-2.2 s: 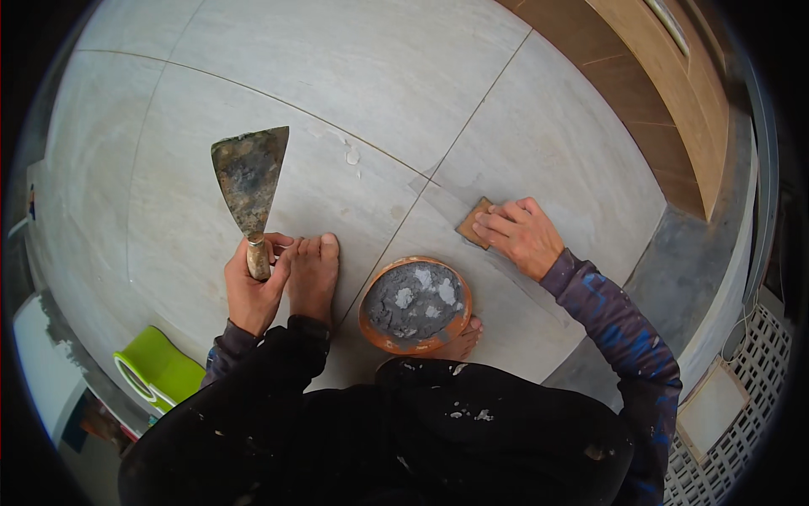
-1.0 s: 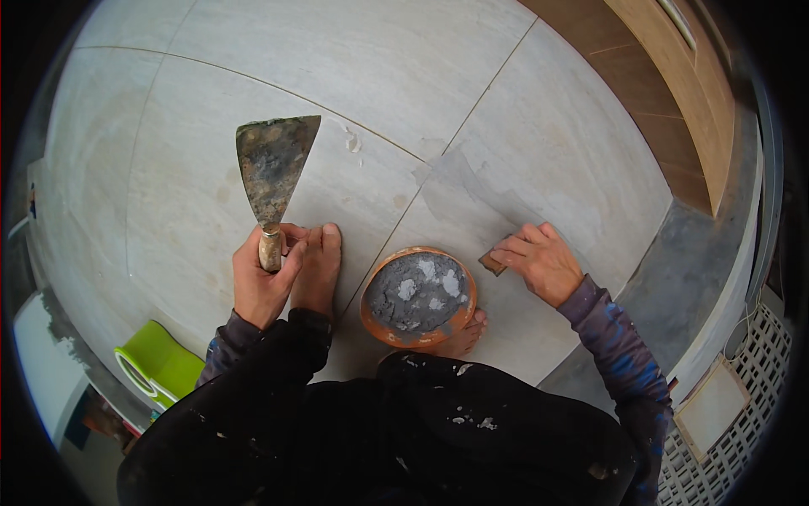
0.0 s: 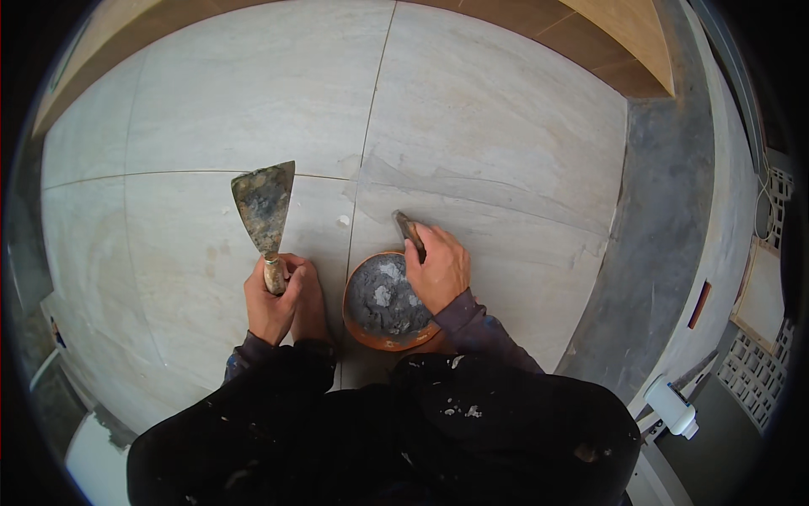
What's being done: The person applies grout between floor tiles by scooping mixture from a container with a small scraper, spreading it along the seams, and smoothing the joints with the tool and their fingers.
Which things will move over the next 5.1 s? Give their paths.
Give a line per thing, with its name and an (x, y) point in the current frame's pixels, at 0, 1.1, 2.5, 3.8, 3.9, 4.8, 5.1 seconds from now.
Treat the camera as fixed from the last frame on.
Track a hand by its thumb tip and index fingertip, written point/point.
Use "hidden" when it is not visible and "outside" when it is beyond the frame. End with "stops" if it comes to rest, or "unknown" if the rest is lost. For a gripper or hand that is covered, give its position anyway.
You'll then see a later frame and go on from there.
metal putty knife with worn handle: (268, 224) (254, 235) (304, 238) (215, 219) stops
small square grout scraper: (410, 234) (335, 221) (369, 315) outside (352, 21) (349, 17) (333, 84)
left hand: (302, 271)/(297, 264) (268, 281)/(262, 274) (308, 290)/(300, 282) (245, 250)/(241, 248) stops
right hand: (423, 237)/(427, 223) (351, 230)/(337, 214) (382, 311)/(371, 296) (373, 7)/outside (370, 24)/(355, 13) (356, 30)/(344, 20) (354, 91)/(334, 79)

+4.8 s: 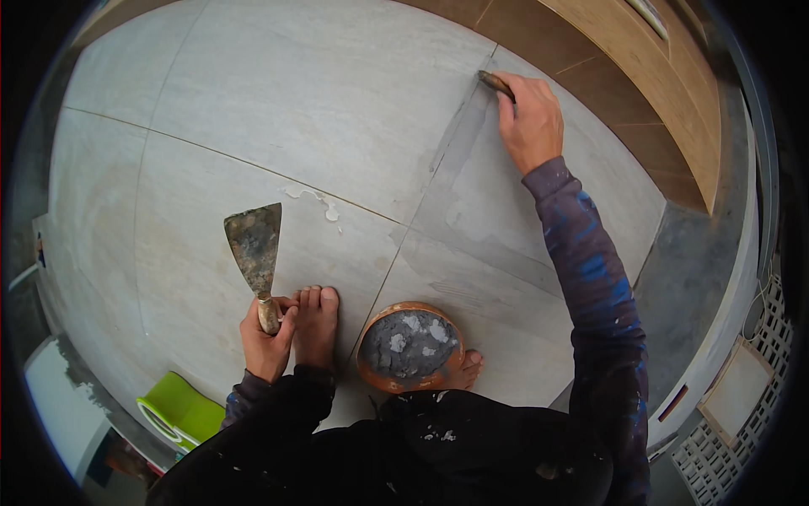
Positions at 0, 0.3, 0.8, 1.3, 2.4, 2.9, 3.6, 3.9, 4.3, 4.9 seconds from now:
metal putty knife with worn handle: (258, 262) (262, 261) (275, 271) (270, 271) (256, 287) (210, 314) (183, 291) (188, 276) (186, 282) (218, 311)
small square grout scraper: (494, 83) (451, 155) (443, 211) (457, 163) (425, 254) (601, 265) (530, 28) outside outside (527, 275)
left hand: (292, 309)/(288, 306) (298, 308)/(294, 305) (309, 318)/(305, 315) (301, 318)/(296, 314) (288, 341)/(281, 340) (259, 379)/(254, 370) (244, 361)/(236, 361) (244, 348)/(236, 347) (240, 355)/(232, 350) (281, 392)/(274, 385)
right hand: (496, 102)/(488, 85) (471, 171)/(456, 151) (447, 231)/(441, 216) (472, 181)/(465, 160) (448, 265)/(433, 253) (596, 274)/(604, 253) (542, 43)/(538, 20) outside (591, 7)/outside (553, 284)/(551, 257)

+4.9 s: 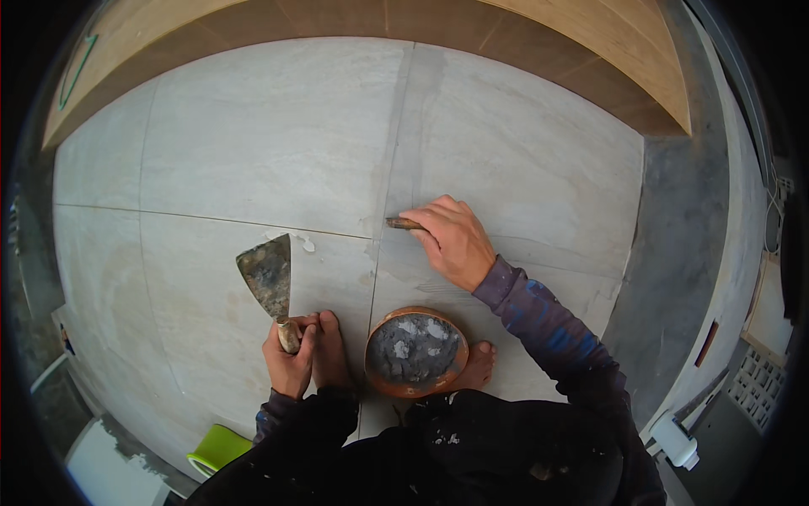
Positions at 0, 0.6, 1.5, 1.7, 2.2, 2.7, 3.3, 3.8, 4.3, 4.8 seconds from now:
metal putty knife with worn handle: (272, 288) (379, 244) (382, 248) (354, 251) (320, 256) (297, 275) (289, 273) (313, 264) (368, 246) (438, 255)
small square grout scraper: (404, 224) (618, 269) (508, 242) (469, 252) (425, 250) (439, 115) (418, 80) (451, 123) (483, 232) (502, 311)
left hand: (310, 327)/(306, 325) (440, 285)/(437, 284) (432, 288)/(429, 285) (413, 290)/(409, 290) (366, 292)/(361, 296) (342, 298)/(338, 301) (329, 277)/(326, 279) (344, 275)/(341, 276) (380, 281)/(377, 277) (434, 296)/(431, 289)
right hand: (426, 224)/(415, 210) (613, 274)/(620, 268) (510, 256)/(515, 242) (476, 262)/(476, 249) (435, 259)/(435, 242) (445, 124)/(445, 111) (431, 84)/(427, 84) (457, 124)/(457, 113) (495, 229)/(490, 216) (510, 317)/(509, 307)

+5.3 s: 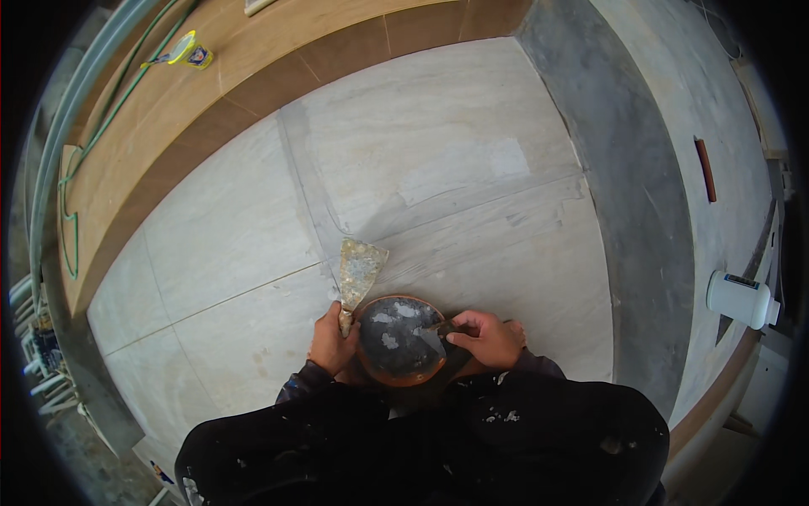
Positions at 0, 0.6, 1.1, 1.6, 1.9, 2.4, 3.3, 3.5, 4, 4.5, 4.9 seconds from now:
metal putty knife with worn handle: (356, 281) (460, 163) (444, 141) (452, 149) (446, 152) stops
small square grout scraper: (437, 336) (580, 250) (566, 256) (541, 244) (527, 244) (551, 237) (561, 234) (575, 234) (602, 204) (604, 184) (602, 183)
orange bowl of gray grout: (401, 339) (480, 250) stops
left hand: (362, 321)/(351, 310) (499, 199)/(493, 183) (454, 136)/(448, 121) (437, 142)/(447, 124) (479, 207)/(497, 190) (492, 209)/(502, 192) (498, 147)/(503, 158) (514, 91)/(525, 84) (552, 40)/(561, 34) (556, 37)/(560, 29) (561, 48)/(562, 33)
right hand: (453, 335)/(452, 326) (588, 255)/(585, 246) (576, 256)/(573, 252) (547, 248)/(546, 245) (535, 247)/(536, 244) (558, 238)/(558, 235) (570, 241)/(569, 236) (582, 240)/(582, 235) (606, 211)/(607, 207) (608, 190)/(610, 187) (607, 188)/(608, 185)

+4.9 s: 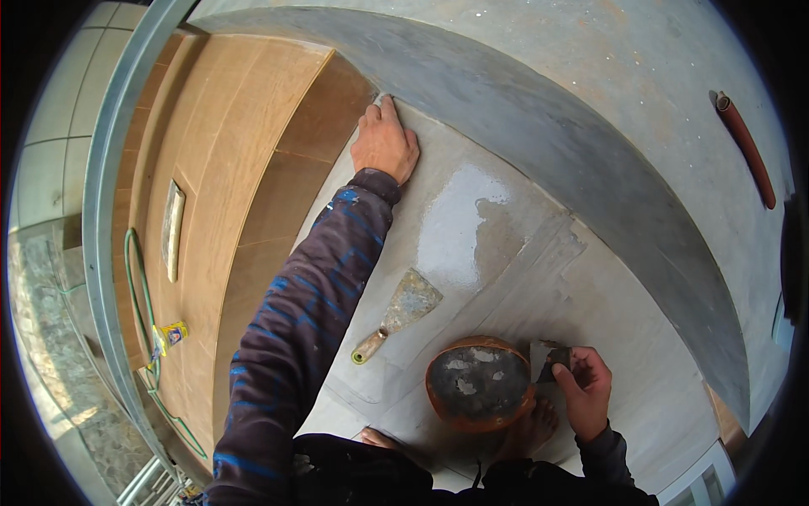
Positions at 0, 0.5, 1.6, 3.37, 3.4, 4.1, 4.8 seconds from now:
small square grout scraper: (549, 362) (549, 358) (543, 360) (536, 358) (535, 358) stops
left hand: (403, 131)/(386, 98) (390, 137)/(374, 106) (364, 137)/(372, 103) (363, 136)/(372, 101) (363, 135)/(372, 101) (360, 143)/(366, 111) (348, 177)/(349, 143)
right hand: (556, 368)/(561, 356) (556, 364)/(562, 352) (552, 365)/(555, 354) (544, 363)/(549, 351) (544, 363)/(548, 351) (544, 363)/(547, 352) (538, 364)/(541, 353)

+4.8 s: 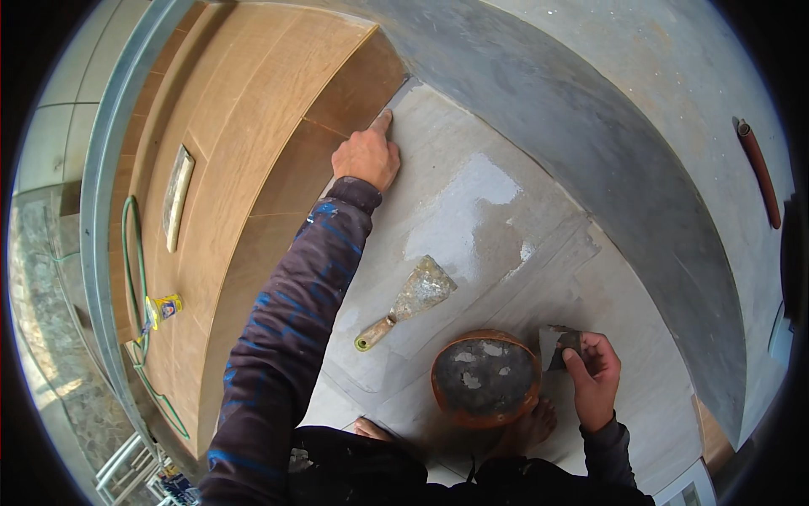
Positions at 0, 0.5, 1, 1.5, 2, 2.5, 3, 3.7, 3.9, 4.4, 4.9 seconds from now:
small square grout scraper: (559, 348) (528, 342) (544, 349) (540, 372) (511, 416) (512, 408) (535, 388) (544, 349) (540, 351) stops
left hand: (385, 148)/(388, 115) (400, 178)/(395, 139) (398, 139)/(393, 115) (449, 368)/(464, 353) (427, 417)/(441, 405) (411, 407)/(427, 397) (377, 182)/(384, 146) (379, 144)/(382, 113) (382, 136)/(389, 104) (365, 149)/(371, 118) (358, 160)/(369, 123)
right hand: (566, 352)/(570, 341) (540, 343)/(542, 331) (553, 345)/(553, 333) (550, 377)/(553, 363) (521, 424)/(527, 410) (522, 416)/(527, 403) (543, 394)/(548, 384) (552, 355)/(556, 345) (549, 357)/(552, 347) stops

